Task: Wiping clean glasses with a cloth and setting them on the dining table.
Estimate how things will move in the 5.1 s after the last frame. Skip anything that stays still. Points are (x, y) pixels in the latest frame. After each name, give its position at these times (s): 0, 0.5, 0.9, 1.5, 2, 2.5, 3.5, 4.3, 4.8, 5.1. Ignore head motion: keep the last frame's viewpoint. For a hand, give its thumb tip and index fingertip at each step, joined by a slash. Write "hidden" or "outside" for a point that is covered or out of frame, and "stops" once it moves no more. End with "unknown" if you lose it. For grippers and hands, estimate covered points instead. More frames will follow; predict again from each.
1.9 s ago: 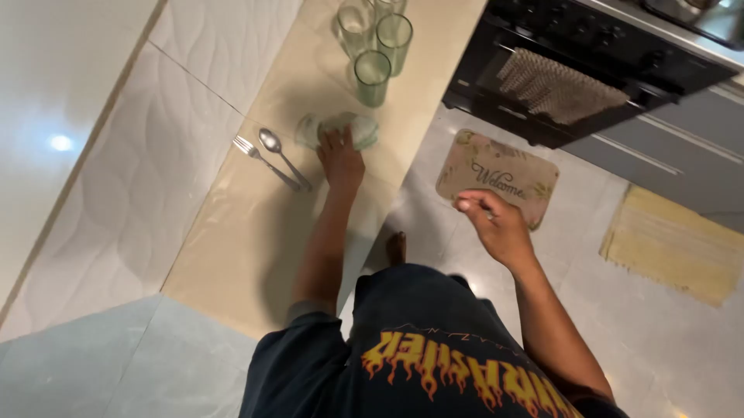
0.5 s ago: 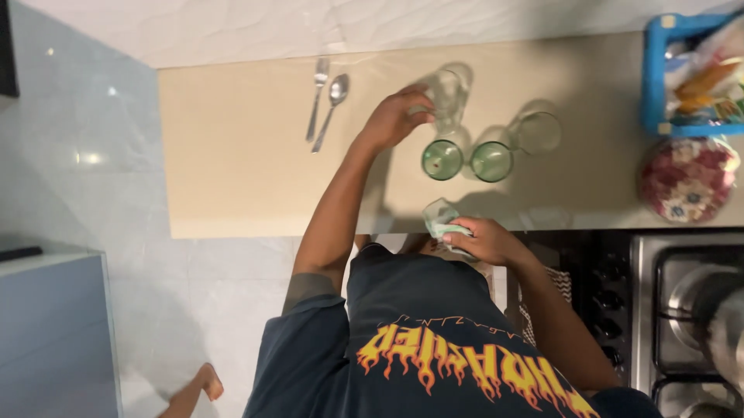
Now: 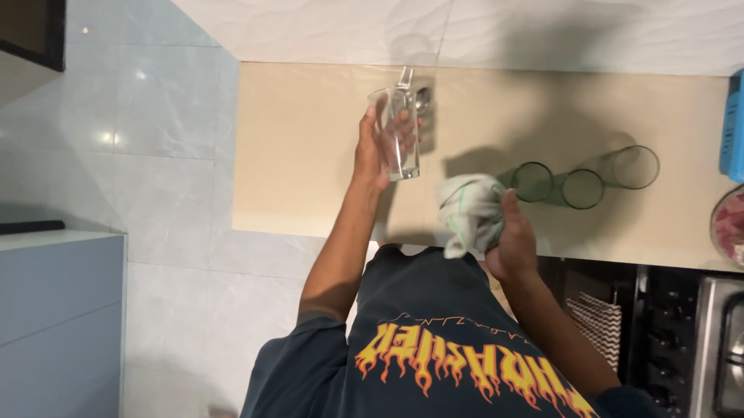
pale green cloth: (468, 212) (423, 127) (435, 128) (457, 112) (473, 111) (468, 127) (472, 110) (469, 107) (471, 94) (462, 91)
tall clear drinking glass: (398, 134) (406, 139) (418, 109) (443, 98) (451, 140) (448, 158) (454, 137) (454, 144) (436, 109) (433, 118)
left hand: (373, 110)/(388, 95) (400, 114)/(428, 105) (409, 95)/(403, 76) (423, 79)/(413, 61) (446, 105)/(442, 86) (464, 141)/(451, 105) (465, 163)/(436, 108) (447, 129)/(445, 107) (421, 127)/(428, 95) (426, 114)/(439, 99)
right hand: (513, 192)/(487, 190) (412, 148)/(429, 117) (422, 163)/(448, 126) (436, 153)/(466, 114) (474, 99)/(478, 73) (454, 113)/(461, 136) (460, 75)/(474, 101) (470, 77)/(473, 81) (458, 127)/(479, 100) (461, 110)/(465, 93)

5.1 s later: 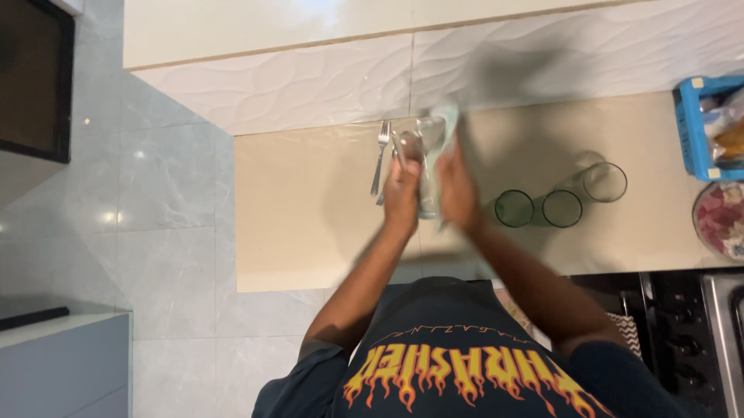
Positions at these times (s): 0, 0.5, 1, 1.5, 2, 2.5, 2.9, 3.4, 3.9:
pale green cloth: (443, 139) (464, 119) (440, 190) (442, 151) (459, 136) (440, 202) (460, 125) (448, 165) (465, 146)
tall clear drinking glass: (421, 166) (436, 182) (413, 160) (417, 174) (447, 193) (417, 168) (438, 190) (427, 176) (452, 183)
left hand: (414, 165)/(423, 148) (427, 177)/(423, 148) (397, 154)/(405, 137) (411, 154)/(435, 147) (418, 165)/(449, 155) (399, 149)/(407, 148) (417, 159)/(452, 159) (392, 162)/(419, 162) (437, 185)/(449, 185)
right hand: (444, 156)/(446, 140) (470, 127)/(472, 96) (418, 222)/(432, 186) (433, 174)/(459, 141) (471, 129)/(481, 104) (426, 235)/(447, 192) (470, 126)/(471, 97) (440, 188)/(462, 153) (457, 123)/(462, 144)

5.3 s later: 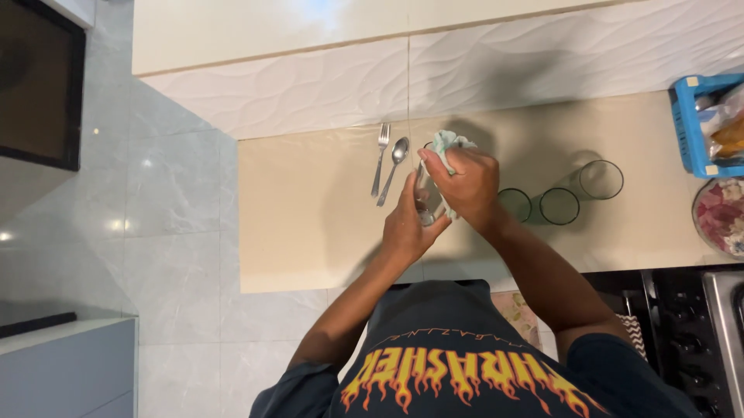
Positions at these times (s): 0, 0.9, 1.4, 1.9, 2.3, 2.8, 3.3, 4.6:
pale green cloth: (448, 149) (445, 159) (468, 90) (440, 179) (453, 149) (454, 149) (440, 177) (449, 155)
tall clear drinking glass: (430, 190) (414, 153) (445, 178) (420, 153) (421, 165) (429, 194) (413, 168) (444, 190)
left hand: (453, 225)/(411, 174) (402, 167)/(398, 141) (422, 183)/(425, 149) (390, 169)/(397, 143) (417, 172)/(415, 142) (413, 188)/(422, 169) (399, 179)/(393, 154) (458, 224)/(438, 187)
right hand: (424, 156)/(450, 172) (419, 201)/(424, 194) (455, 124)/(456, 120) (419, 216)/(417, 206) (432, 188)/(431, 177) (426, 182)/(423, 184) (426, 209)/(425, 197) (443, 137)/(467, 160)

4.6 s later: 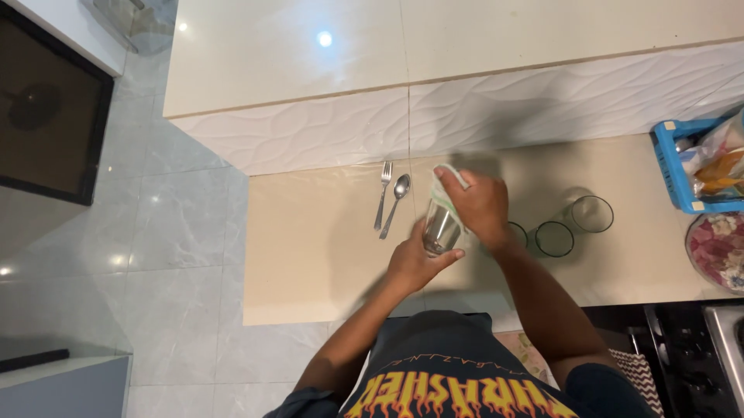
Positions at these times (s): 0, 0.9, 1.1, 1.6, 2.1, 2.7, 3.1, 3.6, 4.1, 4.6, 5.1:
pale green cloth: (446, 188) (463, 192) (463, 187) (461, 200) (437, 200) (431, 186) (442, 161) (442, 201) (453, 181) (458, 164) (452, 187)
tall clear drinking glass: (443, 221) (447, 227) (451, 225) (446, 232) (410, 186) (406, 189) (432, 224) (418, 198) (426, 208) (433, 219) (440, 213)
left hand: (458, 253)/(438, 219) (447, 249)/(455, 228) (437, 242)/(467, 244) (419, 238)/(460, 234) (393, 189)/(394, 169) (398, 196)/(391, 176) (421, 215)/(410, 189) (408, 198)/(399, 172) (417, 199)/(413, 181) (416, 205)/(426, 188) (456, 246)/(429, 214)
right hand: (441, 171)/(463, 193) (468, 167)/(453, 183) (472, 159)/(461, 182) (474, 167)/(458, 186) (417, 237)/(429, 213) (418, 216)/(428, 185) (447, 171)/(447, 156) (429, 224)/(433, 198) (457, 186)/(449, 176) (458, 182)/(460, 156) (449, 162)/(454, 180)

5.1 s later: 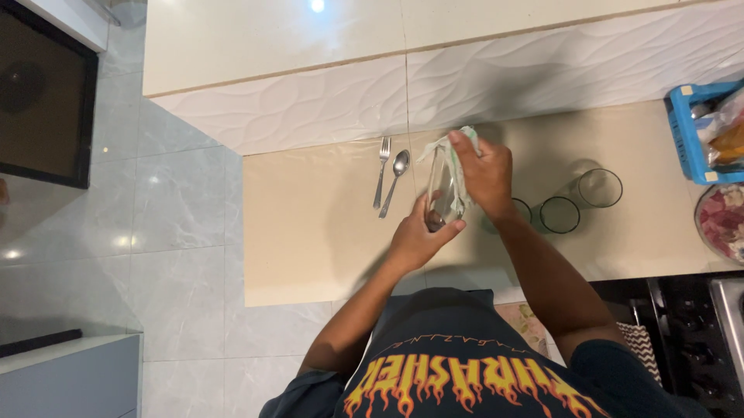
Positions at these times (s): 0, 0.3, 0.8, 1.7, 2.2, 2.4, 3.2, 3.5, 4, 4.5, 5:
pale green cloth: (456, 163) (462, 160) (465, 160) (464, 145) (445, 196) (458, 143) (440, 191) (447, 187) (446, 175) (449, 172) (429, 204)
tall clear drinking glass: (443, 189) (446, 194) (450, 196) (437, 201) (412, 175) (445, 211) (437, 203) (435, 216) (439, 195) (442, 197) (396, 163)
left hand: (458, 224)/(431, 190) (415, 206)/(470, 211) (428, 215)/(462, 196) (423, 205)/(422, 174) (396, 187)/(413, 174) (419, 199)/(446, 195) (456, 213)/(424, 194) (415, 196)/(463, 217) (458, 220)/(421, 174) (452, 207)/(432, 174) (384, 169)/(386, 151)
right hand: (452, 136)/(457, 154) (474, 131)/(467, 159) (477, 129)/(462, 148) (464, 153)/(460, 134) (425, 227)/(433, 206) (464, 164)/(461, 135) (435, 168)/(440, 176) (457, 165)/(452, 184) (444, 142)/(463, 169) (446, 144)/(464, 169) (412, 250)/(422, 214)

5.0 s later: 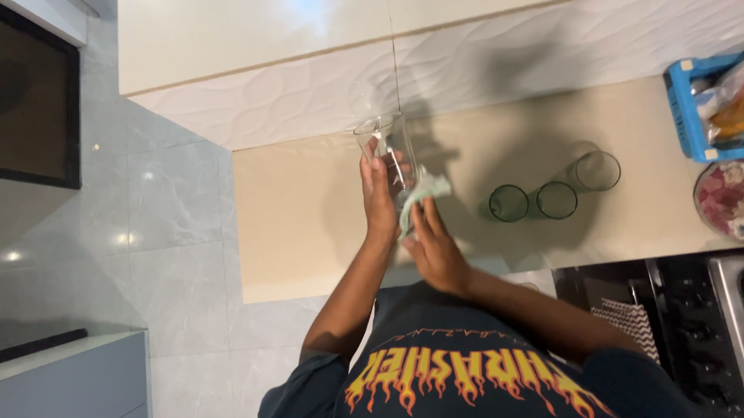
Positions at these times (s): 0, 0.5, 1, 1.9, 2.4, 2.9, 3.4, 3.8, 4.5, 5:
pale green cloth: (423, 195) (429, 171) (434, 152) (433, 191) (423, 200) (439, 177) (447, 190) (440, 172) (446, 168) (434, 187)
tall clear drinking glass: (387, 154) (395, 163) (415, 175) (414, 154) (386, 165) (430, 217) (428, 224) (425, 196) (411, 203) (390, 210)
left hand: (375, 162)/(377, 142) (375, 164)/(388, 144) (387, 168)/(414, 148) (391, 175)/(409, 154) (371, 175)/(398, 162) (402, 185)/(447, 206) (428, 198)/(429, 209) (419, 189)/(420, 178) (378, 206)/(432, 210) (385, 233)/(390, 201)
right hand: (408, 242)/(416, 205) (410, 214)/(427, 174) (439, 157)/(450, 111) (419, 215)/(428, 183) (407, 222)/(417, 200) (449, 146)/(445, 181) (442, 197)/(441, 194) (419, 161)/(427, 164) (455, 153)/(450, 163) (427, 184)/(443, 168)

